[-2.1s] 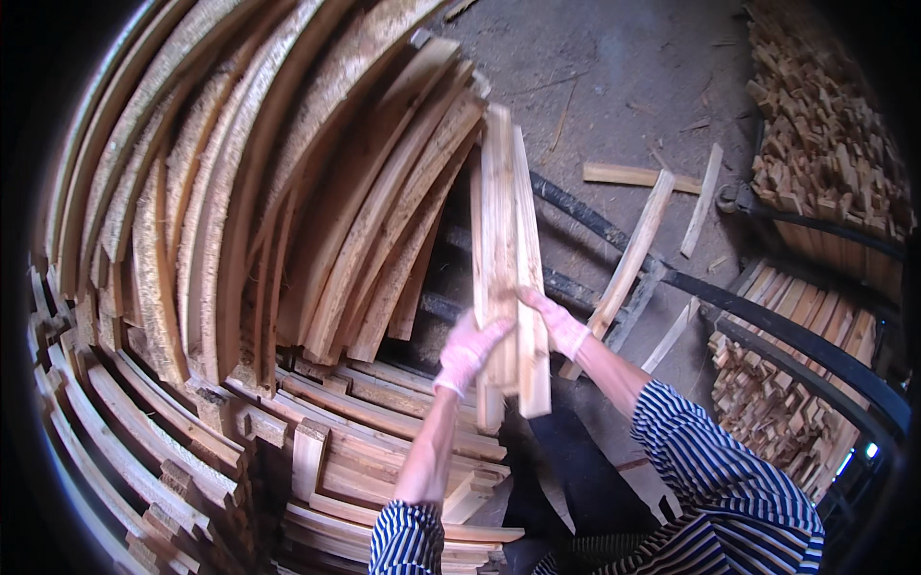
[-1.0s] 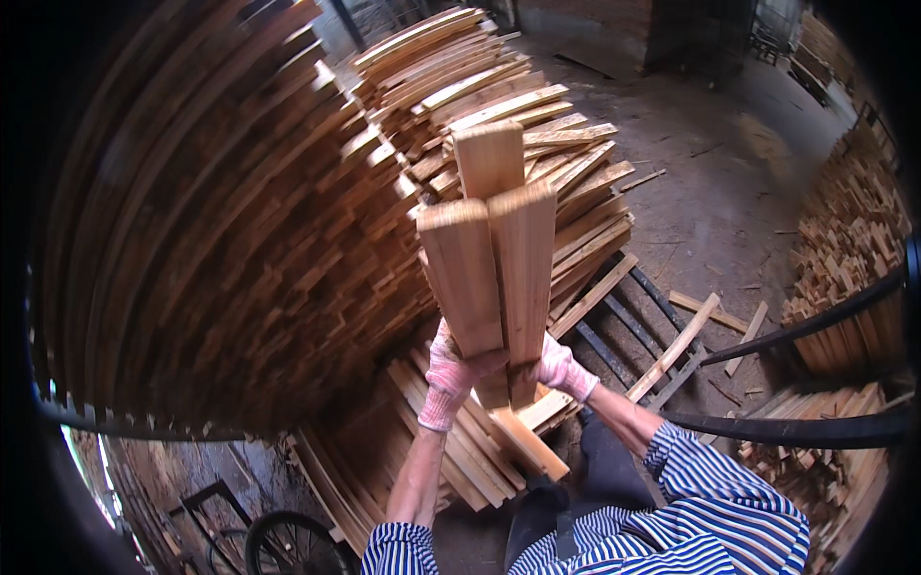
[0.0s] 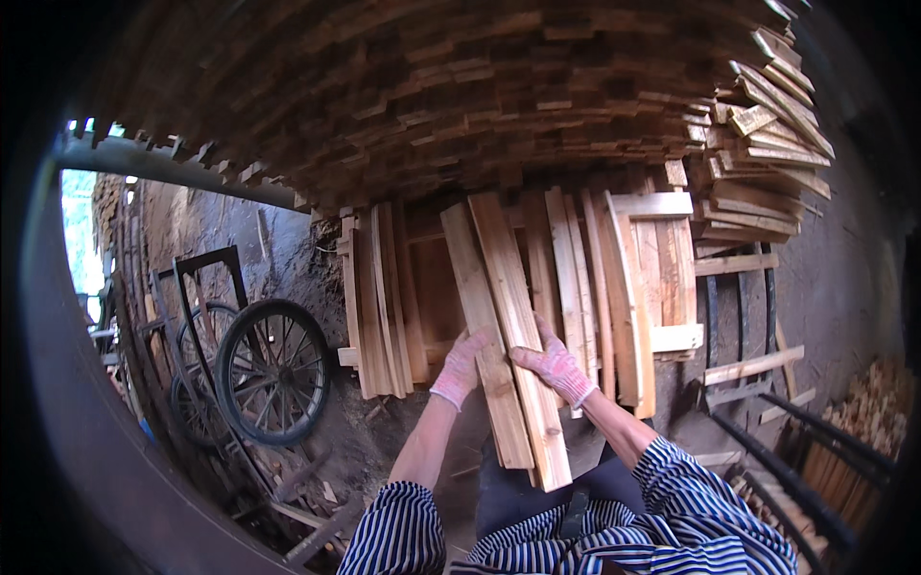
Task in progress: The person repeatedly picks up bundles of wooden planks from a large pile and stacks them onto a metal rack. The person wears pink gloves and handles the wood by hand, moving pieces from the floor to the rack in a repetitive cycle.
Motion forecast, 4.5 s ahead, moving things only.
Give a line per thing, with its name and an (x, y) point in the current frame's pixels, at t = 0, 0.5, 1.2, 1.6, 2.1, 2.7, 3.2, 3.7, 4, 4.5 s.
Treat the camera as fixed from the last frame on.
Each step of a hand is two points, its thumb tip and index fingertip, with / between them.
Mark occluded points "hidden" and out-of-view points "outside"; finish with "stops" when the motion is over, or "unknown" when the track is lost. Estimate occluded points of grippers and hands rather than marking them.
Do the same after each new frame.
bundle of wooden planks: (504, 338) (467, 300) (465, 295) (468, 296) (472, 298) (468, 298) (441, 292) stops
left hand: (482, 335)/(488, 323) (453, 310)/(431, 286) (374, 301)/(366, 298) (371, 303)/(373, 302) (369, 312)/(358, 303) (351, 314)/(330, 300) (357, 310)/(336, 294) (351, 303)/(341, 292) stops
right hand: (506, 356)/(531, 315) (465, 314)/(506, 284) (475, 313)/(513, 283) unknown

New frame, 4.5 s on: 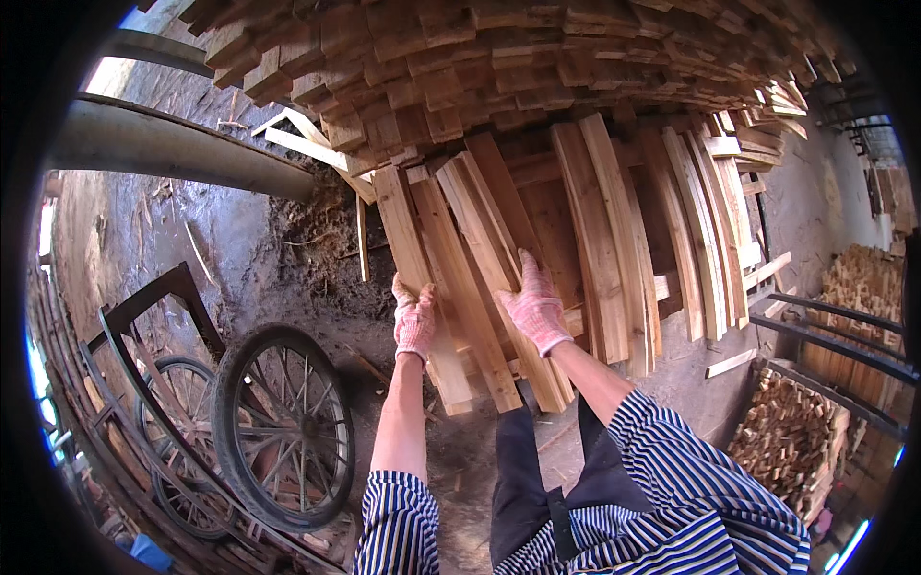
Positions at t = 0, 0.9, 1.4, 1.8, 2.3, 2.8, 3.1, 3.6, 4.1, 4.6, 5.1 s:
bundle of wooden planks: (607, 244) (607, 244) (607, 244) (607, 244) (607, 244) (607, 244) (607, 244) (645, 238) (657, 239) (641, 241) (534, 253)
wide wooden plank: (417, 287) (401, 294) (419, 289) (423, 280) (413, 287) (394, 296) (408, 284) (425, 279) stops
small bunch of wooden planks: (502, 280) (451, 273) (479, 279) (506, 259) (467, 275) (448, 286) (477, 273) stops
left hand: (428, 288)/(395, 272) (422, 288)/(393, 275) (425, 282)/(391, 266) (418, 281)/(398, 260) (405, 285)/(394, 260) (394, 266)/(397, 265) (397, 252)/(379, 253) (530, 240)/(499, 207) (548, 247)/(545, 241) (504, 249)/(497, 245) (494, 247)/(498, 243)
right hand: (497, 293)/(528, 245) (478, 309)/(486, 251) (469, 281)/(483, 240) (525, 270)/(507, 249) (501, 264)/(483, 256) (492, 284)/(485, 274) (527, 252)/(557, 214) (642, 228)/(648, 207) (647, 250)/(665, 218) (632, 266)/(647, 228) (536, 268)/(551, 226)

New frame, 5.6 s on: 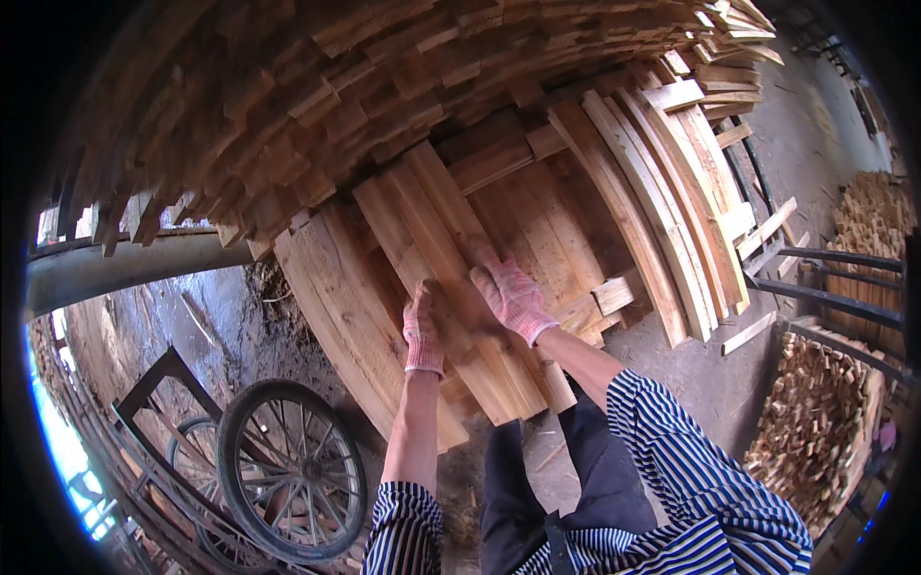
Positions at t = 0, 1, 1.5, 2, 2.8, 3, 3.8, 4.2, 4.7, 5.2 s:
bundle of wooden planks: (453, 280) (430, 302) stops
brown wooden plank: (626, 216) (626, 216) (604, 203) (507, 245) (478, 278) (469, 283) (469, 283) (469, 283) hidden hidden
pale wooden planks: (659, 206) (659, 206) (659, 206) (659, 206) (659, 206) (659, 206) (659, 206) (680, 196) (524, 248) (512, 261)
left hand: (421, 287)/(429, 285) (341, 343)/(342, 337) (461, 341)/(398, 273) (477, 339)/(411, 270) (465, 343)/(401, 275) (461, 346)/(396, 279) (459, 344)/(393, 279) (462, 345)/(399, 276) (459, 342)/(394, 274) (453, 346)/(390, 278)
right hand: (474, 278)/(480, 251) (470, 292)/(486, 260) (619, 230)/(622, 191) (510, 262)/(521, 218) (453, 250)/(465, 215) (567, 206)/(578, 168) (549, 212)/(558, 177) (669, 192)/(666, 165) (494, 246)/(523, 212) (685, 170)/(685, 168)

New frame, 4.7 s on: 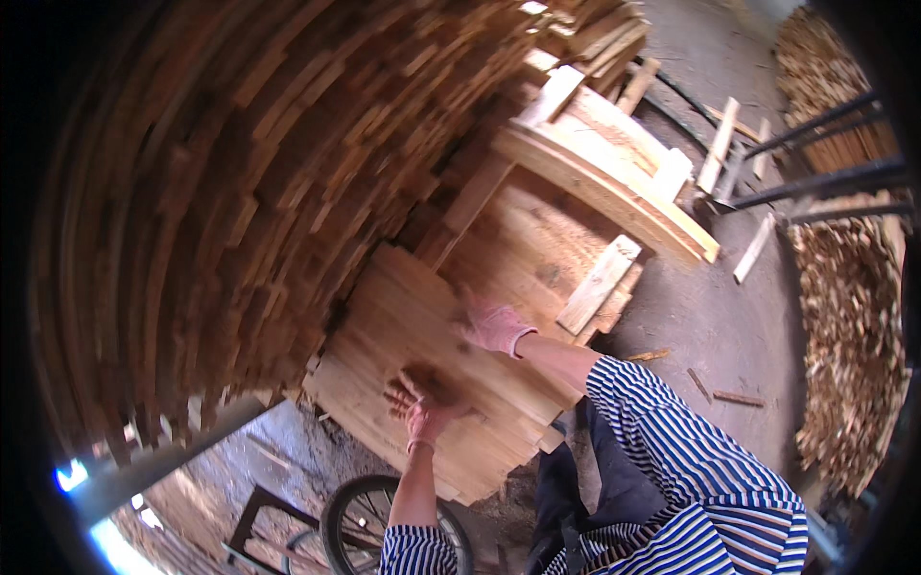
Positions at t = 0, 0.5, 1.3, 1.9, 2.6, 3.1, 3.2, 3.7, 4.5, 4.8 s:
yellowish wooden plank: (622, 187) (610, 184) (621, 186) (490, 301) (478, 299) hidden hidden hidden hidden hidden
thin wooden slat: hidden hidden hidden hidden (633, 91) (633, 91) (633, 91) (645, 93) (672, 112) (674, 111)
left hand: (466, 409)/(394, 380) (464, 413)/(393, 383) (463, 415)/(391, 383) (462, 416)/(390, 387) (445, 402)/(385, 378) (658, 134)/(629, 109) (655, 126)/(626, 112) (641, 125)/(628, 132) (605, 68)/(584, 33) (598, 60)/(578, 39)
right hand: (449, 332)/(462, 288) (578, 170)/(582, 161) (559, 199)/(564, 176) (462, 286)/(468, 250) (697, 301)/(709, 278) (721, 217)/(723, 217) (727, 200)/(728, 202) (693, 136)/(698, 148) (668, 117)/(670, 118) (672, 116)/(672, 119)

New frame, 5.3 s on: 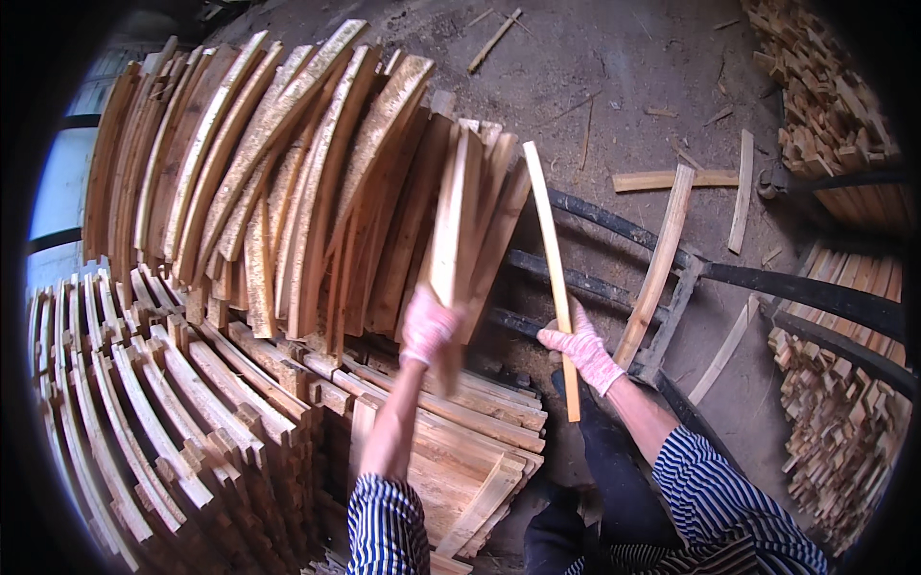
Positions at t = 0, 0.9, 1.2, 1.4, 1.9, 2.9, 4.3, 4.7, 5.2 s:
thin wooden slat: (555, 280) (413, 431) (393, 532) (388, 502) (393, 532) (413, 543) hidden hidden hidden
bundle of wooden slats: (453, 252) (412, 485) (346, 539) (380, 523) (391, 543) (406, 555) hidden hidden hidden
bundle of narrow wooden planks: hidden hidden hidden (492, 251) (492, 251) (492, 251) (492, 251) (492, 251) (516, 250)
left hand: (462, 311)/(434, 296) (417, 526)/(377, 471) outside/(353, 566) (397, 574)/(375, 535) (396, 551)/(390, 534) (381, 556)/(395, 538) (402, 503)/(389, 484) (444, 328)/(452, 335) (508, 327)/(512, 327)
right hand: (538, 334)/(556, 293) (462, 554)/(442, 481) outside/(393, 536) (418, 545)/(398, 503) outside/(392, 550) (407, 561)/(388, 536) (438, 482)/(435, 452) (490, 298)/(523, 278) (512, 264)/(525, 259)

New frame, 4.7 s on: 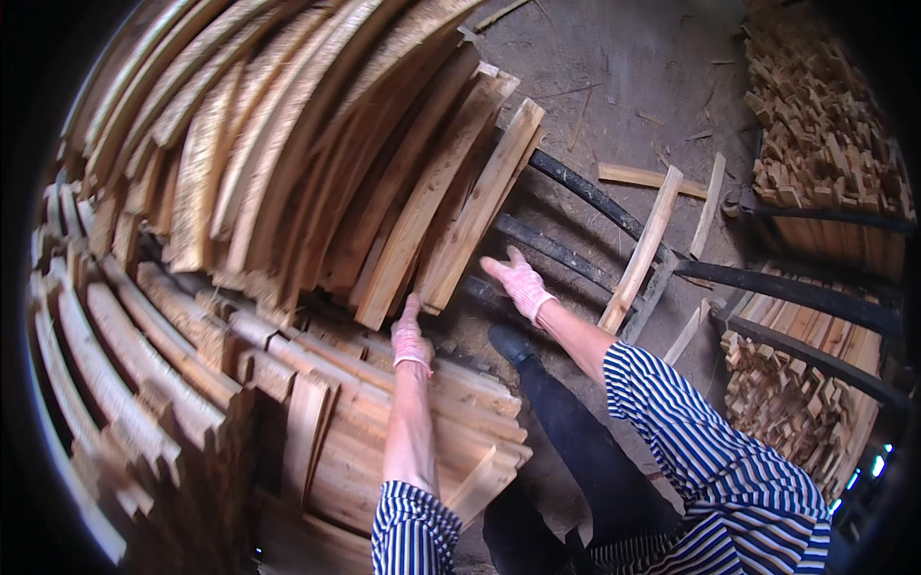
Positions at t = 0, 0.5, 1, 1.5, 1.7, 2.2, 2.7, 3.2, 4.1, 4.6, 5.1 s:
bundle of narrow wooden planks: (482, 206) (520, 212) (592, 293) (563, 479) (523, 572) outside (296, 564) outside (366, 556) (338, 534) (365, 513)
left hand: (408, 296)/(410, 307) (499, 298)/(493, 301) (578, 381)/(551, 382) outside/(508, 560) outside outside (343, 564)/(333, 551) outside/(354, 560) (329, 549)/(352, 535) (370, 539)/(330, 518) (368, 531)/(323, 521)
right hand: (479, 262)/(507, 249) (516, 226)/(514, 227) (609, 305)/(566, 311) (564, 471)/(517, 459) (548, 548)/(498, 525) outside outside/(317, 547) (368, 553)/(351, 519) (349, 525)/(325, 501) (365, 560)/(350, 530) (363, 517)/(338, 492)

